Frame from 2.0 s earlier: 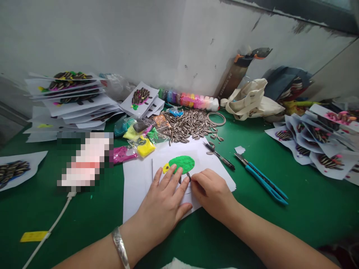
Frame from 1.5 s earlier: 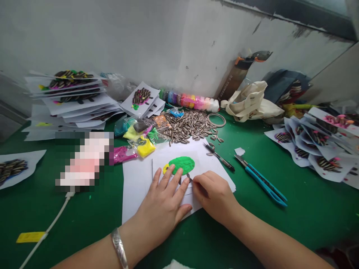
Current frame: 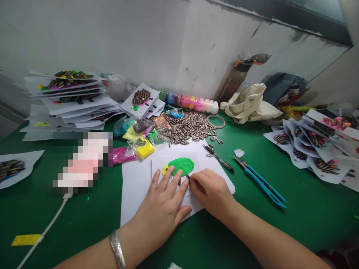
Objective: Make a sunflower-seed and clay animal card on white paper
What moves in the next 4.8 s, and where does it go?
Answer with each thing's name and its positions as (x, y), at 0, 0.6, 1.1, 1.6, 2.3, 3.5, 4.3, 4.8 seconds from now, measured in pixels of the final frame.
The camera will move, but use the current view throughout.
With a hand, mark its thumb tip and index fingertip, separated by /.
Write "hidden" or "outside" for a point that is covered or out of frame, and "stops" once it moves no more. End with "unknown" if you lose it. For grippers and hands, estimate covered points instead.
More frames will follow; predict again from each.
left hand: (190, 204)/(190, 181) (190, 205)/(190, 182) (191, 206)/(189, 181) (190, 204)/(188, 181) (192, 203)/(189, 181) (185, 204)/(185, 177) (180, 200)/(177, 175) (181, 199)/(178, 175)
right hand: (195, 179)/(192, 184) (198, 176)/(195, 180) (200, 175)/(194, 169) (191, 195)/(188, 175) (192, 202)/(188, 177) (190, 200)/(187, 174) (189, 195)/(186, 172) (183, 201)/(180, 174)

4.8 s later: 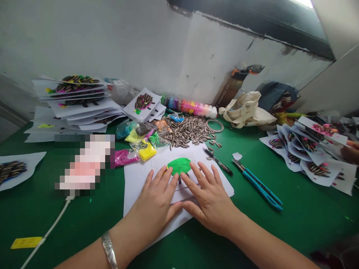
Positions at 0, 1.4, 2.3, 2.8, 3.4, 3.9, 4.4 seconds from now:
white card with green clay animal: (179, 171) (179, 171) (174, 172) (174, 172) (175, 173) (176, 174) (172, 168)
left hand: (182, 201)/(179, 177) (173, 193)/(167, 168) (172, 193)/(166, 169) stops
right hand: (184, 203)/(181, 176) (180, 205)/(176, 179) (170, 201)/(168, 177) (171, 198)/(169, 178) (171, 200)/(167, 183) (179, 193)/(173, 183) (170, 182)/(171, 187)

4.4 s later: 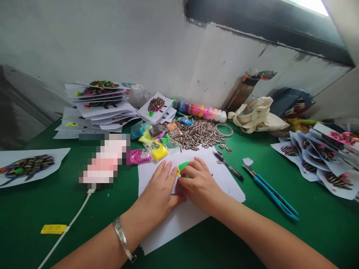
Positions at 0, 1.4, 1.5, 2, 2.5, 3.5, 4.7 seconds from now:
white card with green clay animal: (184, 168) (189, 172) stops
right hand: (181, 182)/(182, 187) (208, 167)/(201, 166) (210, 168)/(202, 167) (208, 172)/(201, 170) (205, 178)/(200, 172) (207, 176)/(203, 167) (211, 184)/(206, 172)

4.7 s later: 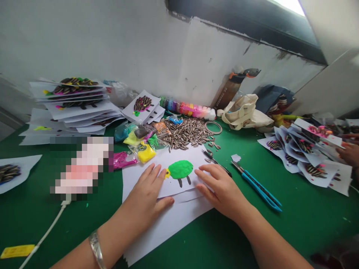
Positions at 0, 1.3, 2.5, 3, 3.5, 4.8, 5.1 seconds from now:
right hand: (200, 185)/(194, 173) (185, 200)/(181, 184) (178, 204)/(173, 184) (184, 197)/(181, 180) (188, 194)/(183, 179) (198, 197)/(192, 184) (195, 197)/(189, 179)

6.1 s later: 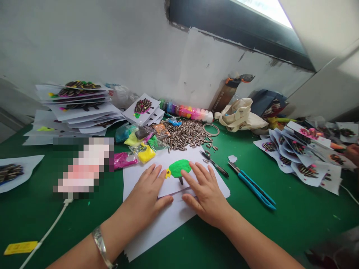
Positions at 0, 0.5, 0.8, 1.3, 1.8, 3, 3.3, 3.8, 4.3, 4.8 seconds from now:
white card with green clay animal: (179, 172) (179, 173) (179, 173) (180, 178) (184, 200) stops
bag of magenta clay: (124, 160) (124, 160) (124, 160) (124, 160) (131, 164) (167, 178) (177, 177) (169, 190) (166, 189) (176, 172)
left hand: (170, 195)/(167, 172) (168, 196)/(167, 171) (167, 190)/(165, 169) (170, 199)/(168, 174) (133, 166)/(133, 155) (174, 162)/(175, 168) (185, 164)/(184, 172) (181, 172)/(175, 181) (177, 169)/(173, 180) (179, 174)/(178, 167)
right hand: (185, 194)/(182, 173) (198, 167)/(194, 158) (200, 168)/(193, 162) (198, 171)/(192, 165) (196, 173)/(192, 166) (189, 164)/(177, 156) (191, 162)/(184, 170) (177, 177)/(184, 183) (177, 179)/(181, 185) (172, 176)/(178, 186)

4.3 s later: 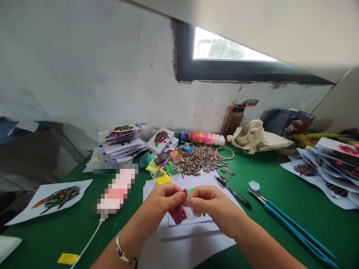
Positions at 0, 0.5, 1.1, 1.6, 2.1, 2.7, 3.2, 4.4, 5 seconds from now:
bag of magenta clay: (180, 211) (189, 196) (189, 197) (189, 200) (183, 215) (185, 217) (187, 218) (184, 208) (181, 201)
left hand: (189, 192)/(186, 203) (191, 197)/(191, 191) (186, 192)/(190, 195) (187, 194)/(188, 185) (192, 197)/(192, 202) (194, 198)/(194, 205) (197, 197)/(194, 208) (190, 189)/(188, 200) (184, 184)/(183, 193)
right hand: (188, 200)/(193, 209) (185, 199)/(192, 210) (190, 194)/(192, 209) (191, 196)/(187, 198) (192, 204)/(185, 198) (197, 197)/(192, 203) (198, 196)/(192, 201) (202, 187)/(196, 184) (203, 178)/(199, 176)

